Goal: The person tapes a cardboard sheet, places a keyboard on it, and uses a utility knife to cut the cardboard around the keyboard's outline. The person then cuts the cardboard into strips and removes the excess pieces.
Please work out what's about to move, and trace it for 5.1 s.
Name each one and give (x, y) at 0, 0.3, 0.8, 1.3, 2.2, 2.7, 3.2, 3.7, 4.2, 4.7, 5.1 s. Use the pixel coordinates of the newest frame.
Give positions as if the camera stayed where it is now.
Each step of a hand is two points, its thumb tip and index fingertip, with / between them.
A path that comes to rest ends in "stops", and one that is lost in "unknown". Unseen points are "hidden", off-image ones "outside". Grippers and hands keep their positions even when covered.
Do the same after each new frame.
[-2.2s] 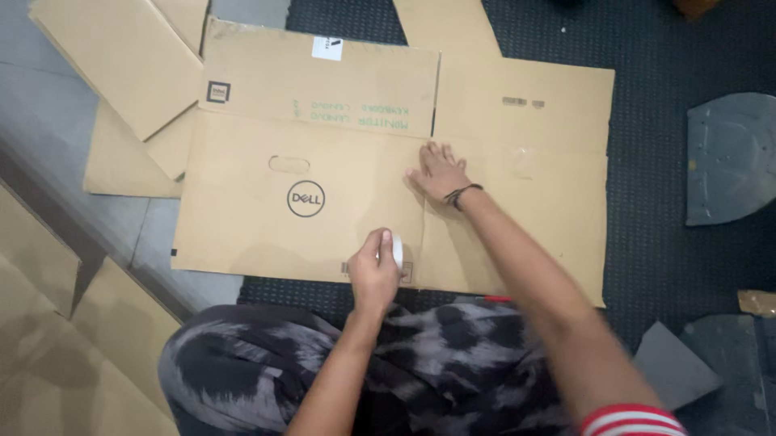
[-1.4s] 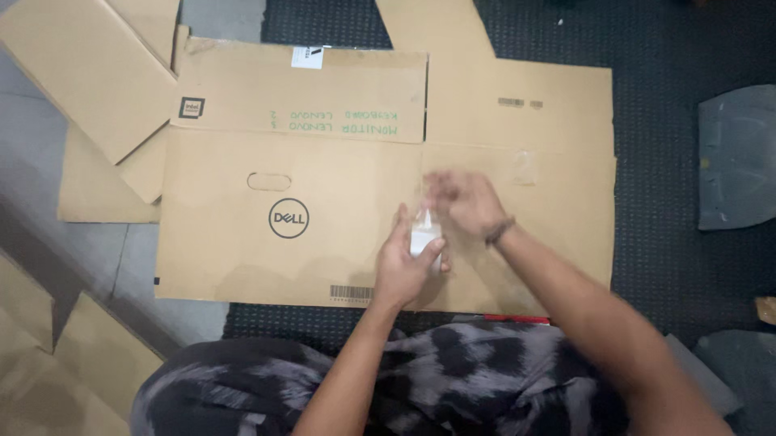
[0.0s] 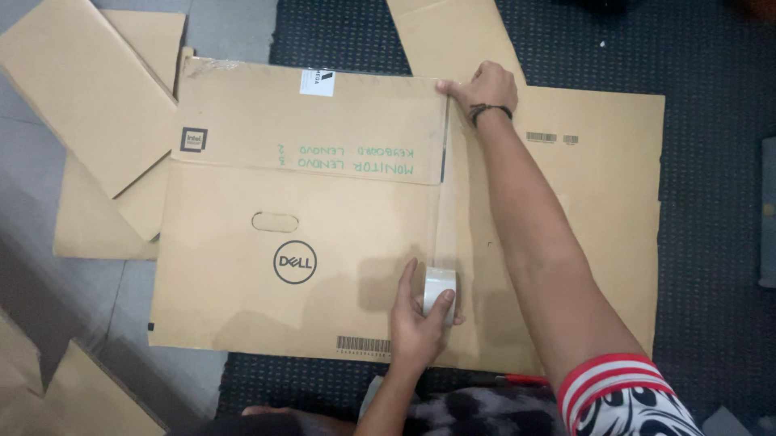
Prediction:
roll of clear tape: (440, 292) (440, 291) (436, 294) (435, 350) (435, 378) (437, 385) (434, 369) (437, 372) (440, 371) (439, 375) (425, 364)
red utility knife: (524, 379) (524, 379) (524, 379) (524, 379) (524, 379) (524, 379) (524, 379) (514, 367) (632, 380) (481, 339) (496, 342)
left hand: (449, 294)/(414, 262) (449, 296)/(418, 262) (442, 293)/(419, 262) (447, 335)/(402, 302) (451, 361)/(426, 331) (441, 351)/(441, 357) (424, 329)/(435, 334) (425, 332)/(435, 335) (431, 334)/(436, 335) (427, 338)/(433, 339) (407, 326)/(415, 327)
right hand: (438, 88)/(474, 91) (432, 135)/(462, 101) (427, 186)/(440, 125) (423, 187)/(457, 182) (422, 275)/(459, 253) (419, 313)/(458, 280) (535, 353)/(540, 341) outside/(594, 420) (644, 396)/(640, 368) (483, 344)/(486, 324) (499, 350)/(505, 325)

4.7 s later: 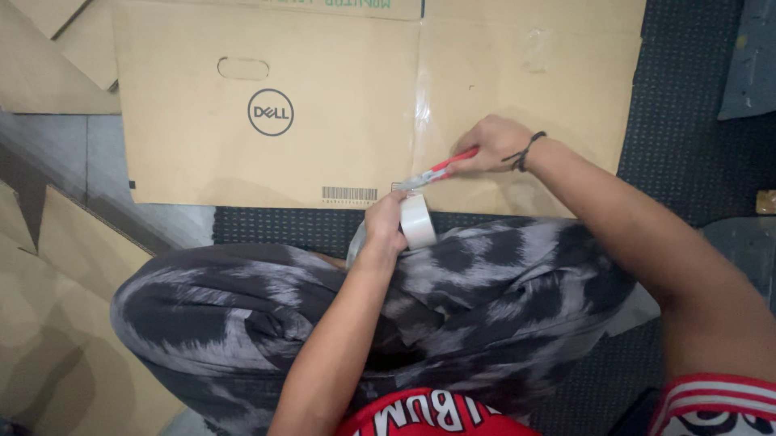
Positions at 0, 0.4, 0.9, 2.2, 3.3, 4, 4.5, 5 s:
roll of clear tape: (416, 222) (404, 211) (362, 162) (452, 212) (677, 189) (684, 184) stops
red utility knife: (451, 162) (465, 174) (576, 215) hidden hidden hidden hidden hidden
left hand: (405, 191)/(410, 193) (386, 178)/(393, 181) (423, 189)/(384, 136) (468, 213)/(471, 194) (417, 206)/(412, 150) (417, 181)/(415, 152) (415, 181)/(407, 147) (412, 185)/(407, 143)
right hand: (453, 172)/(456, 161) (468, 185)/(474, 168) (573, 251)/(572, 252) (483, 196)/(486, 187) (675, 198)/(645, 207) (552, 398)/(562, 420) outside outside

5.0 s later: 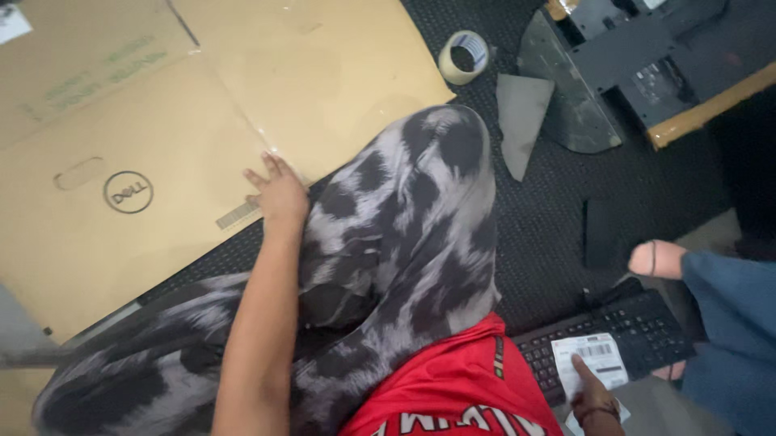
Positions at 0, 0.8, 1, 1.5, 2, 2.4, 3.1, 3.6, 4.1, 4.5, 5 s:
black wired keyboard: (594, 351) (585, 179) (455, 137) (356, 119) (239, 106) (246, 84) (247, 119) (226, 112) (200, 123) (205, 119) (145, 129)
white shipping label: (589, 365) (615, 199) (489, 146) (469, 113) (541, 244) (474, 236) stops
left hand: (298, 186)/(271, 157) (380, 157)/(375, 146) (408, 167)/(407, 131) (341, 140)/(343, 121) (240, 127)/(230, 115) (249, 120)/(232, 99) (239, 118)/(218, 93) (172, 116)/(191, 108) (142, 133)/(167, 124) (156, 133)/(159, 120) (93, 148)/(105, 136)
right hand: (575, 350)/(577, 355) (603, 221)/(597, 181) (490, 174)/(471, 124) (492, 129)/(488, 94) (547, 235)/(546, 232) (511, 113)/(517, 109) (211, 77)/(199, 59) (223, 124)/(205, 73) outside outside (234, 169)/(234, 155)

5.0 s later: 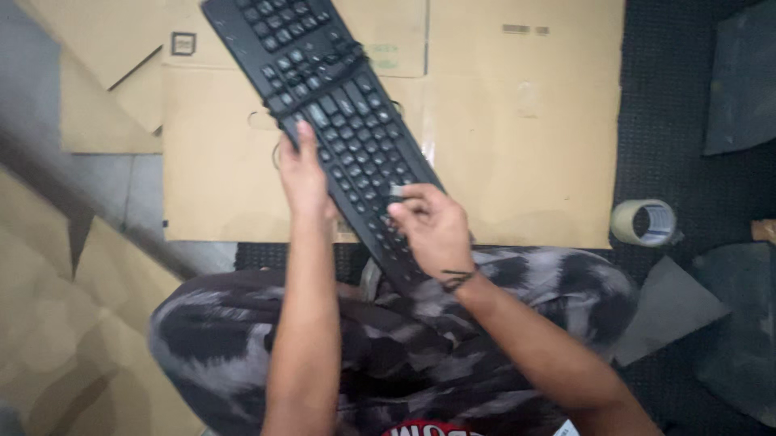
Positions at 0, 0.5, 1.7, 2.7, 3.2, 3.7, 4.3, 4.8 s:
flattened Dell cardboard sheet: (399, 114) (399, 114) (399, 114) (405, 99) (384, 100) (403, 100) (431, 120) (443, 124)
black wired keyboard: (346, 131) (382, 110) (387, 108) (381, 98) (381, 99) (401, 101) (415, 121) (419, 125)
left hand: (299, 123)/(310, 115) (348, 77)/(354, 80) (423, 147)/(383, 104) (420, 120)/(380, 87) (391, 130)/(380, 103) (413, 136)/(399, 111) (425, 158)/(414, 136) (422, 145)/(409, 123)
right hand: (390, 205)/(395, 190) (383, 176)/(422, 160) (480, 157)/(519, 130) (624, 67)/(647, 13) (466, 55)/outside (599, 57)/outside (655, 93)/(668, 22) (716, 76)/(745, 55)

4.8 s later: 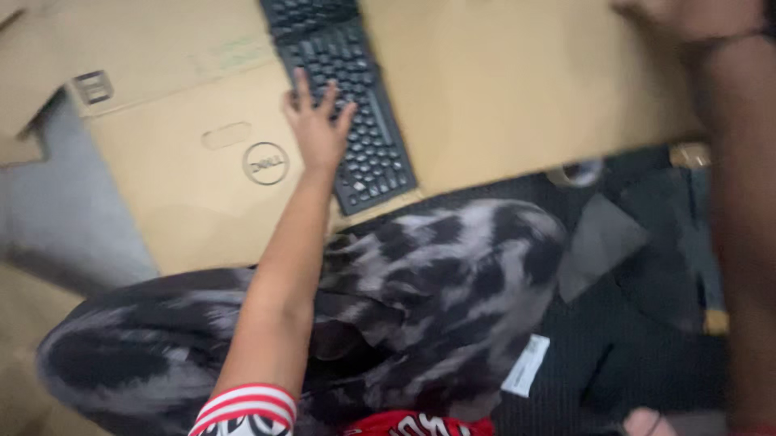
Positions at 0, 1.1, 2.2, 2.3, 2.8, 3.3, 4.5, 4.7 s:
red utility knife: hidden hidden (317, 69) (284, 39) outside outside (295, 64) (298, 76)
left hand: (352, 109)/(334, 87) (332, 152)/(297, 118) (363, 218)/(320, 133) (347, 211)/(296, 131) (343, 219)/(297, 141) stops
right hand: (628, 1)/outside (502, 269)/(511, 257) (314, 85)/(318, 55) (288, 55)/(287, 16) outside outside (298, 81)/(296, 68) (307, 97)/(303, 81)

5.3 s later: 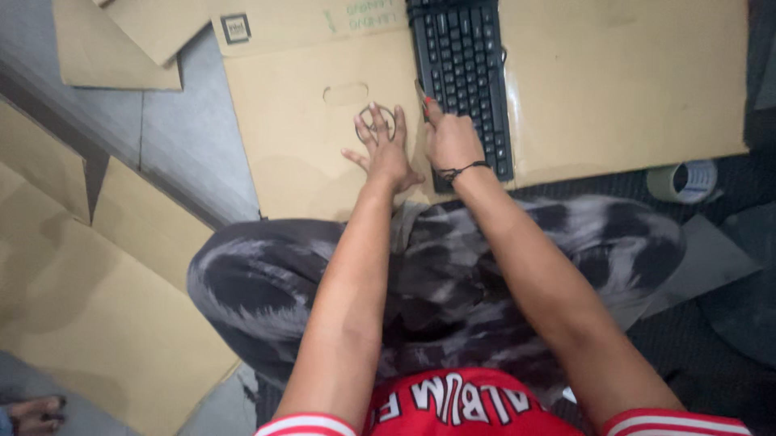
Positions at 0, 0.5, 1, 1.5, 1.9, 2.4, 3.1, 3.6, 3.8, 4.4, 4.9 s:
red utility knife: (426, 107) (435, 154) (444, 194) (453, 233) (525, 109) (527, 104) (443, 76) outside outside outside outside
left hand: (420, 185)/(396, 106) (422, 183)/(397, 106) (422, 182)/(398, 106) (420, 182)/(396, 107) (446, 146)/(418, 107) (440, 148)/(420, 110) (405, 125)/(381, 98) (408, 128)/(385, 102) (409, 130)/(385, 105) (411, 132)/(389, 106) (469, 139)/(446, 100)
right hand: (428, 127)/(430, 105) (437, 178)/(439, 155) (447, 219)/(446, 194) (455, 249)/(454, 226) (519, 114)/(527, 121) (523, 111)/(530, 116) (441, 72)/(434, 80) outside outside outside outside

